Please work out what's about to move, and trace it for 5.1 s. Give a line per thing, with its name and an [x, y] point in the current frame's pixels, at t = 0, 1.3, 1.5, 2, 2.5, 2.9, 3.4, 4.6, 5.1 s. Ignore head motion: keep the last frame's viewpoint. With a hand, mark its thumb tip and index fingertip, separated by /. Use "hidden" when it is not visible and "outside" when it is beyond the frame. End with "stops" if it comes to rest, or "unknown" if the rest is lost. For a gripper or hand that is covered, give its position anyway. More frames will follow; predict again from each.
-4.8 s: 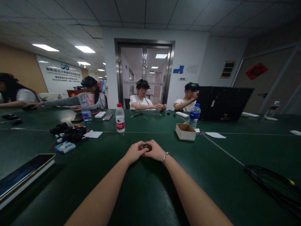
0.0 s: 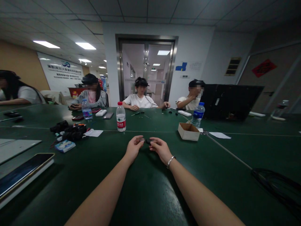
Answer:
left hand: [145, 141]/[143, 137] [146, 141]/[145, 143] [145, 140]/[144, 145] [146, 139]/[144, 144] [146, 143]/[146, 142] [145, 143]/[145, 142] [144, 139]/[143, 147] [147, 145]/[146, 143] [147, 144]/[145, 142]

